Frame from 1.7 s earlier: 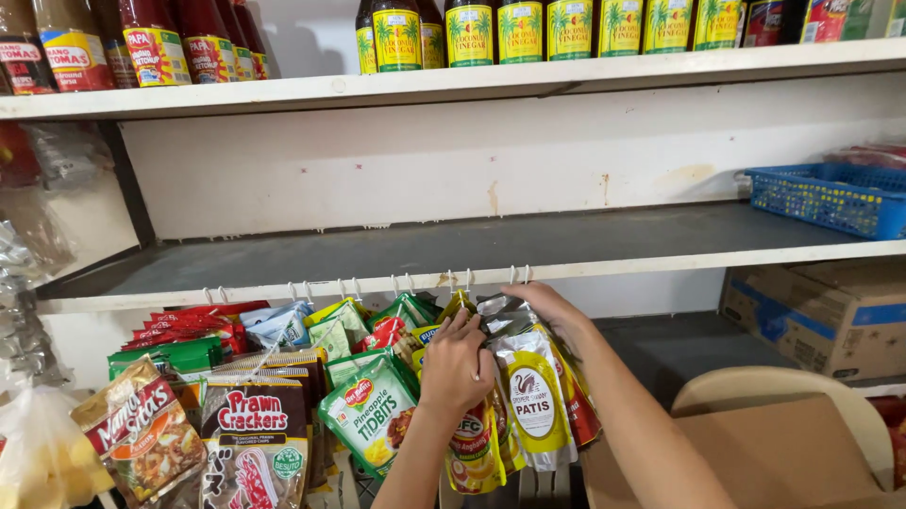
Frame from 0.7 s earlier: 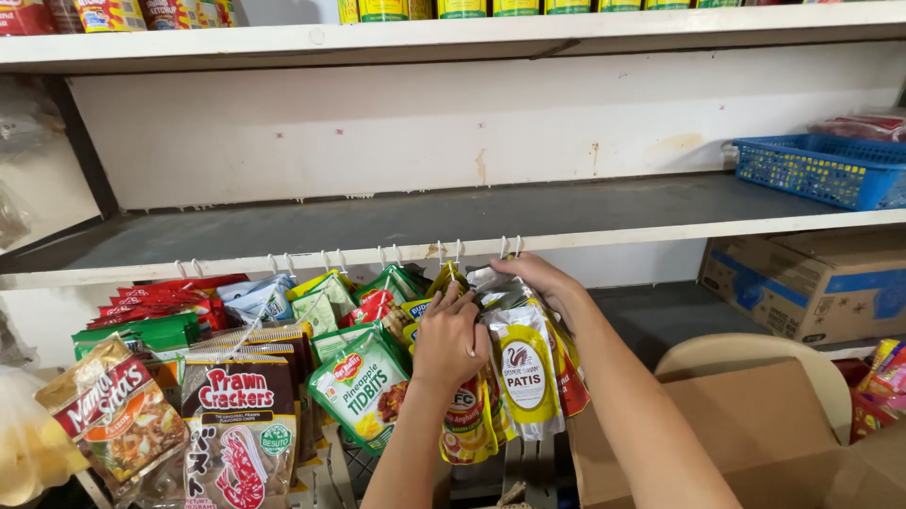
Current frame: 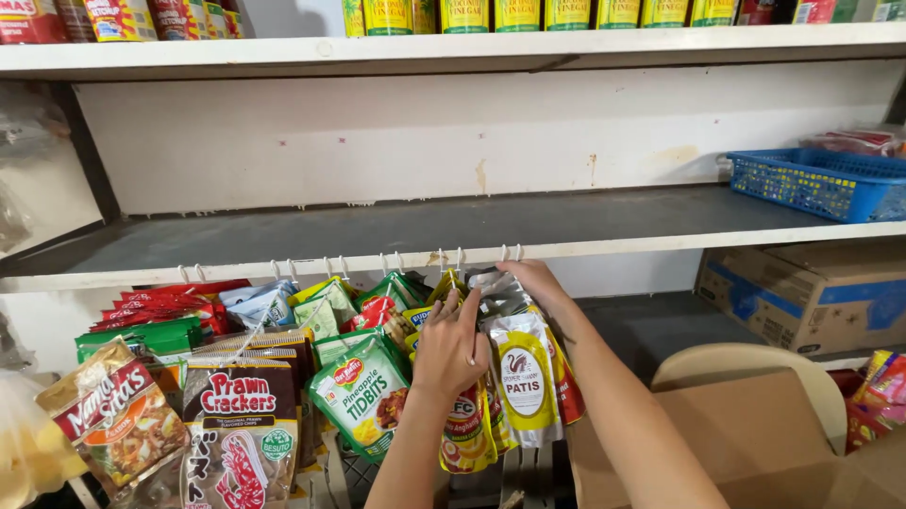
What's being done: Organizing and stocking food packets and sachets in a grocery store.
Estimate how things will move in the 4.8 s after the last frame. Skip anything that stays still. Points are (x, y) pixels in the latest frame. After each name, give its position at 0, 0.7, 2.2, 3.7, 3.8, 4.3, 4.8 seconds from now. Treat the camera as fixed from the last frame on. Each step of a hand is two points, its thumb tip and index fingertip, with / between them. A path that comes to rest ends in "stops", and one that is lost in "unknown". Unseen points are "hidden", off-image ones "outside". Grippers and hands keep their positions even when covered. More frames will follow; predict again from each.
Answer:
bunch of silver and yellow Patis pouches on a hook: (521, 366) (526, 373) (595, 340) (873, 293) (878, 291) (901, 301) (868, 323)
left hand: (476, 334)/(474, 289) (484, 331)/(479, 296) (570, 292)/(520, 286) (831, 246)/(753, 252) (843, 244)/(767, 252) (854, 270)/(779, 270) (772, 319)/(708, 279)
right hand: (500, 262)/(500, 274) (519, 317)/(546, 268) (581, 269)/(566, 266) (891, 232)/(863, 234) outside/(874, 232) outside outside

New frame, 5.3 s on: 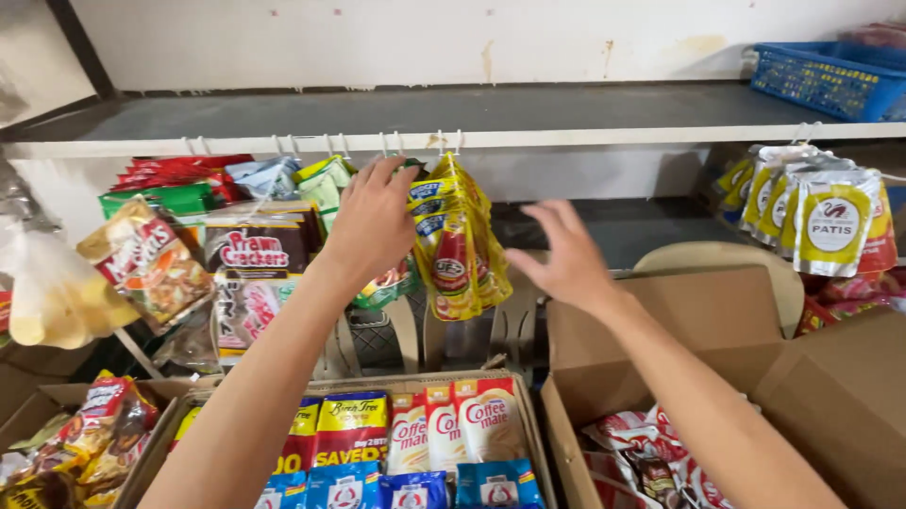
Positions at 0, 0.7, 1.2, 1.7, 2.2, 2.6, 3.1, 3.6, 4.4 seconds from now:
bunch of yellow UFC ketchup sachets on a hook: (456, 243) (470, 234) (478, 226) (492, 213) (509, 203) (621, 193) (696, 175) (701, 183) (719, 183)
left hand: (399, 213)/(412, 170) (455, 247)/(433, 197) (475, 199)/(449, 173) (520, 163)/(508, 141) (544, 168)/(549, 157) (695, 150)/(684, 150) (784, 158)/(785, 149) (788, 166)/(780, 154) (787, 191)/(778, 148)
right hand: (510, 255)/(529, 208) (438, 190)/(468, 161) (444, 177)/(448, 164) (497, 175)/(493, 159) (516, 158)/(510, 161) (631, 157)/(621, 154) (729, 138)/(738, 142) (724, 144)/(724, 154) (700, 224)/(718, 181)

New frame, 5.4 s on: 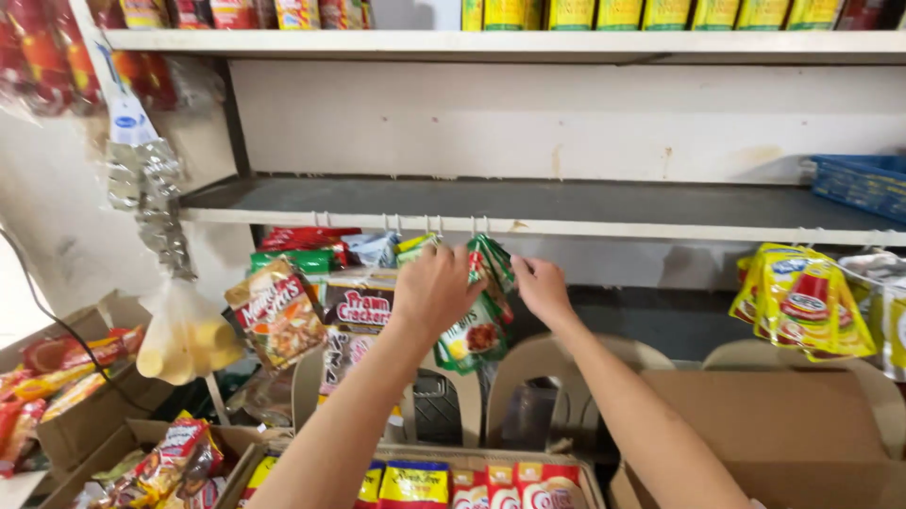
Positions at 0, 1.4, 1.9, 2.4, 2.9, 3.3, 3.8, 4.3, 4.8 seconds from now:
bunch of green Del Monte pineapple pouches on a hook: (476, 311) (529, 303) (673, 309) (773, 315) (770, 308) (775, 315) (811, 364) stops
left hand: (486, 287)/(454, 263) (531, 259)/(528, 254) (687, 271)/(689, 262) (800, 287)/(810, 267) (810, 293)/(813, 276) (783, 350)/(760, 324) (576, 486)/(564, 467) outside outside
right hand: (510, 257)/(512, 269) (523, 237)/(521, 246) (658, 242)/(659, 253) (754, 250)/(759, 261) (764, 243)/(763, 259) (823, 282)/(806, 284) (757, 375)/(763, 369) outside outside

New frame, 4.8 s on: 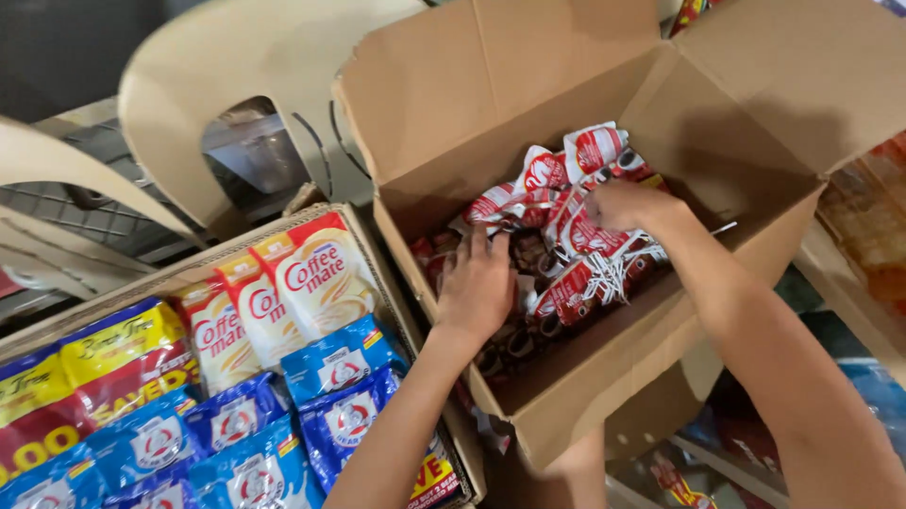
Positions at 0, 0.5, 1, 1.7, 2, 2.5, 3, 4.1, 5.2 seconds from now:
white wire display hook: (679, 243) (641, 240) (708, 177) (573, 268) (519, 262) (513, 280) (505, 281) (450, 295) (372, 343)
tangle of white wire hooks: (610, 273) (610, 273) (629, 252) (597, 295) (539, 305) (539, 318) (563, 256) (517, 321) (517, 321)
left hand: (509, 274)/(500, 235) (519, 276)/(502, 244) (521, 272)/(516, 245) (549, 284)/(530, 238) (493, 254)/(461, 203) (499, 258)/(508, 240) (461, 249)/(458, 225) (386, 240)/(408, 259) (253, 254)/(337, 237)
right hand: (601, 219)/(600, 218) (655, 263)/(660, 256) (770, 186)/(766, 179) (622, 260)/(617, 253) (557, 255)/(553, 243) (508, 288)/(502, 275) (570, 243)/(555, 240) (535, 309)/(523, 300) (461, 369)/(440, 360)

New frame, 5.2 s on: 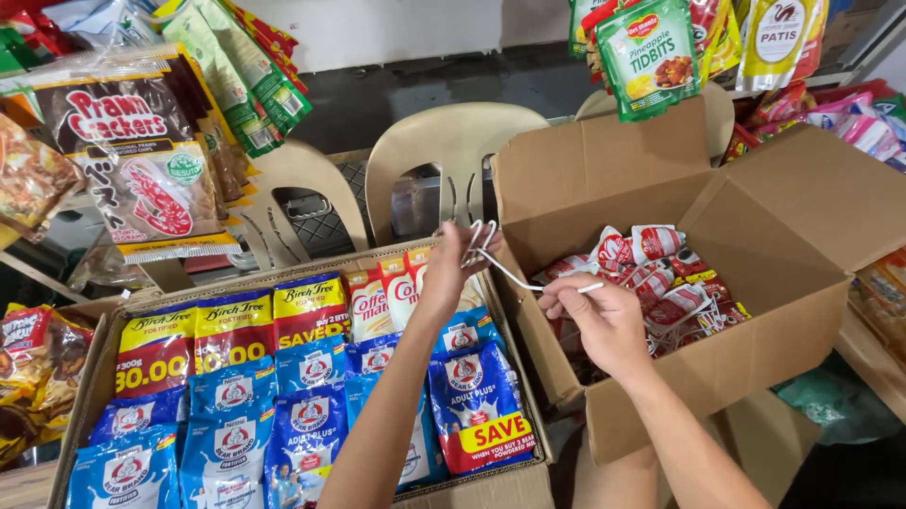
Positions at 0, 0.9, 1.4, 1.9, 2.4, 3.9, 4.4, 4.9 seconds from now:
white wire display hook: (510, 274) (480, 296) (454, 247) (334, 35) outside stops
left hand: (447, 222)/(487, 227) (467, 228)/(478, 237) (411, 205)/(418, 191) (316, 87)/(278, 25) (299, 54)/outside (337, 111)/(296, 67) (523, 212)/(528, 197) (559, 272)/(567, 260)
right hand: (565, 290)/(550, 289) (515, 370)/(497, 354) (461, 282)/(457, 274) (300, 4)/(304, 10) outside (509, 142)/(515, 113) (584, 207)/(585, 198) (593, 267)/(589, 260)

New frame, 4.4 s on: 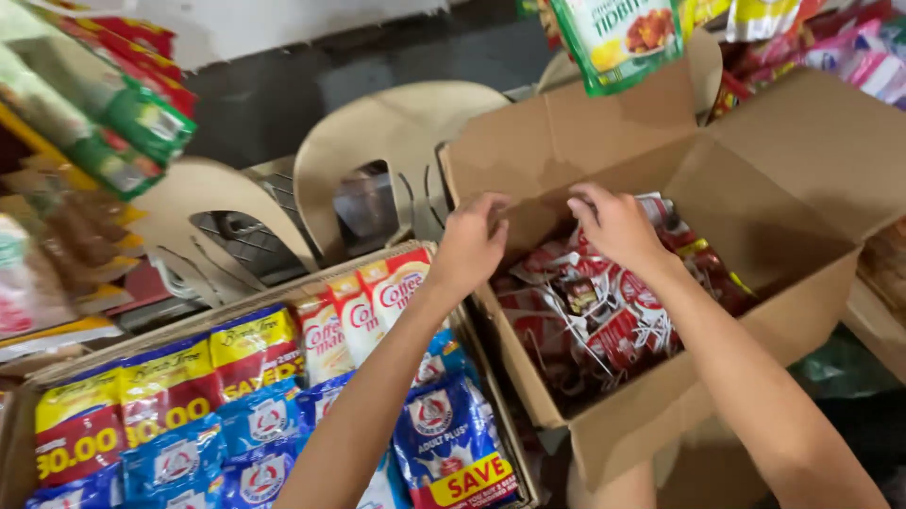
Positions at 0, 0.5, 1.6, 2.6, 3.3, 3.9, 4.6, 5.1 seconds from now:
red and white soy sauce pouch: hidden (573, 252) (480, 290) (185, 288) (89, 175) (93, 156) (128, 126) (135, 60)
left hand: (503, 221)/(507, 202) (552, 272)/(560, 257) (471, 251)/(475, 242) (227, 295)/(102, 253) outside/(49, 104) outside/(57, 85) (102, 127)/(27, 81) (168, 95)/(105, 8)
right hand: (574, 204)/(575, 191) (589, 261)/(584, 252) (468, 242)/(471, 235) (216, 263)/(232, 254) (15, 61)/outside (6, 49)/outside (126, 51)/(100, 20) outside

